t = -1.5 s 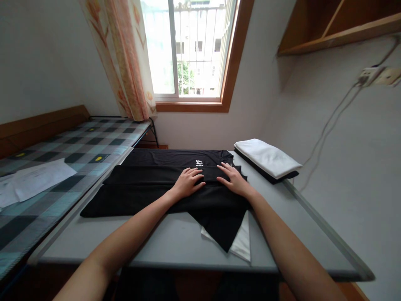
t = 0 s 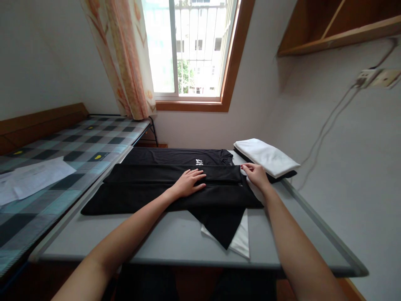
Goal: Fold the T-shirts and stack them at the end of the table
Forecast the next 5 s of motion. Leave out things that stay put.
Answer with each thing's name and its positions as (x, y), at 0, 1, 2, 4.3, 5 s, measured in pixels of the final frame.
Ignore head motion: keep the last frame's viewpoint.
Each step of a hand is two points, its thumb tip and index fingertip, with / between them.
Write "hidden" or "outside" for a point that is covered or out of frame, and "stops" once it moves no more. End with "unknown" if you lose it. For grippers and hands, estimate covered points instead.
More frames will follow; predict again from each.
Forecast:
black T-shirt: (179, 187) (183, 186) (183, 187) (183, 186) (197, 187)
left hand: (205, 185)/(207, 176) (139, 174)/(138, 172) (113, 181)/(107, 181) (116, 177)/(113, 172) (184, 172)/(183, 167)
right hand: (243, 166)/(240, 167) (230, 175)/(229, 168) (230, 174)/(229, 169) (230, 174)/(229, 170) (228, 175)/(226, 170)

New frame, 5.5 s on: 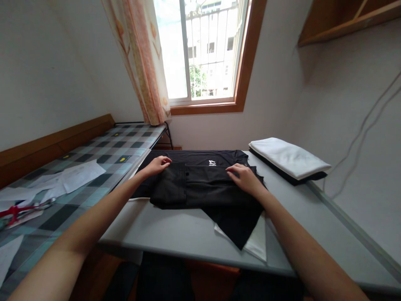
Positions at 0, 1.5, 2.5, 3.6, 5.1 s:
left hand: (171, 164)/(172, 164) (191, 174)/(187, 177) (185, 172)/(185, 165) (188, 177)/(191, 168) (172, 167)/(165, 161)
right hand: (228, 173)/(224, 172) (183, 201)/(183, 202) (182, 203)/(184, 205) (189, 210)/(190, 209) (191, 210)/(192, 209)

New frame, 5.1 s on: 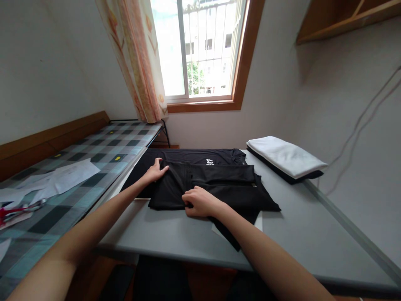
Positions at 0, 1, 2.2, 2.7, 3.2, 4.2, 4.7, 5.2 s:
left hand: (168, 167)/(161, 160) (193, 179)/(188, 180) (193, 181)/(192, 183) (191, 178)/(193, 176) (184, 179)/(192, 173) (191, 182)/(190, 170) (183, 172)/(174, 164) (193, 183)/(191, 169)
right hand: (188, 211)/(189, 209) (202, 182)/(195, 171) (198, 179)/(193, 168) (198, 178)/(192, 168) (198, 180)/(190, 173) (197, 180)/(192, 176) stops

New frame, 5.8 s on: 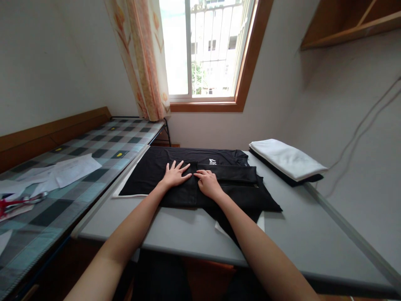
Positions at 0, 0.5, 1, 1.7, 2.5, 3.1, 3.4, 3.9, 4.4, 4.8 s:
right hand: (200, 180)/(193, 175) (201, 179)/(196, 173) (200, 180)/(194, 175) (200, 180)/(194, 175) (200, 180)/(195, 174) (211, 163)/(207, 171) (224, 165)/(219, 170) (222, 163)/(220, 159) (222, 164)/(217, 161) (218, 166)/(214, 161)

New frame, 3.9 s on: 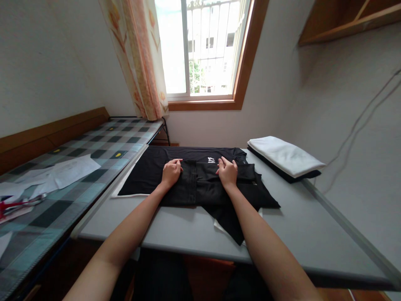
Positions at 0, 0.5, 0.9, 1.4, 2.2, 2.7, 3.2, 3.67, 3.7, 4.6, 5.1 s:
left hand: (179, 161)/(183, 172) (180, 164)/(183, 174) (176, 161)/(182, 168) (180, 163)/(179, 159) (176, 163)/(178, 160) (178, 164)/(178, 159) (176, 165)/(179, 156) (186, 168)/(186, 168) (189, 169)/(187, 170) (198, 180)/(197, 182) (198, 179)/(199, 177)
right hand: (221, 161)/(219, 157) (220, 162)/(215, 159) (216, 164)/(212, 160) (222, 166)/(214, 160) (215, 166)/(210, 166) (213, 167)/(208, 167) (214, 167)/(208, 166) (210, 168)/(205, 167) (210, 169)/(204, 166) (205, 175)/(198, 163) (206, 173)/(198, 168)

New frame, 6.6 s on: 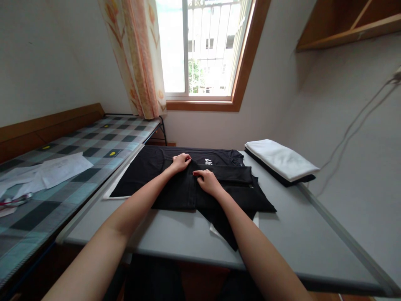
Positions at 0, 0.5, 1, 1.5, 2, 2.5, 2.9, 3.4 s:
left hand: (190, 160)/(191, 162) (189, 170)/(195, 167) (197, 190)/(202, 180) (193, 192)/(198, 181) (200, 197)/(202, 181) (206, 208)/(210, 186) (195, 192)/(200, 180) (193, 192)/(197, 179)
right hand: (199, 177)/(191, 174) (192, 179)/(193, 178) (203, 168)/(201, 169) (203, 169)/(201, 171) (242, 168)/(246, 169) (243, 173)/(252, 173) (246, 169)/(247, 168) (245, 170)/(248, 169)

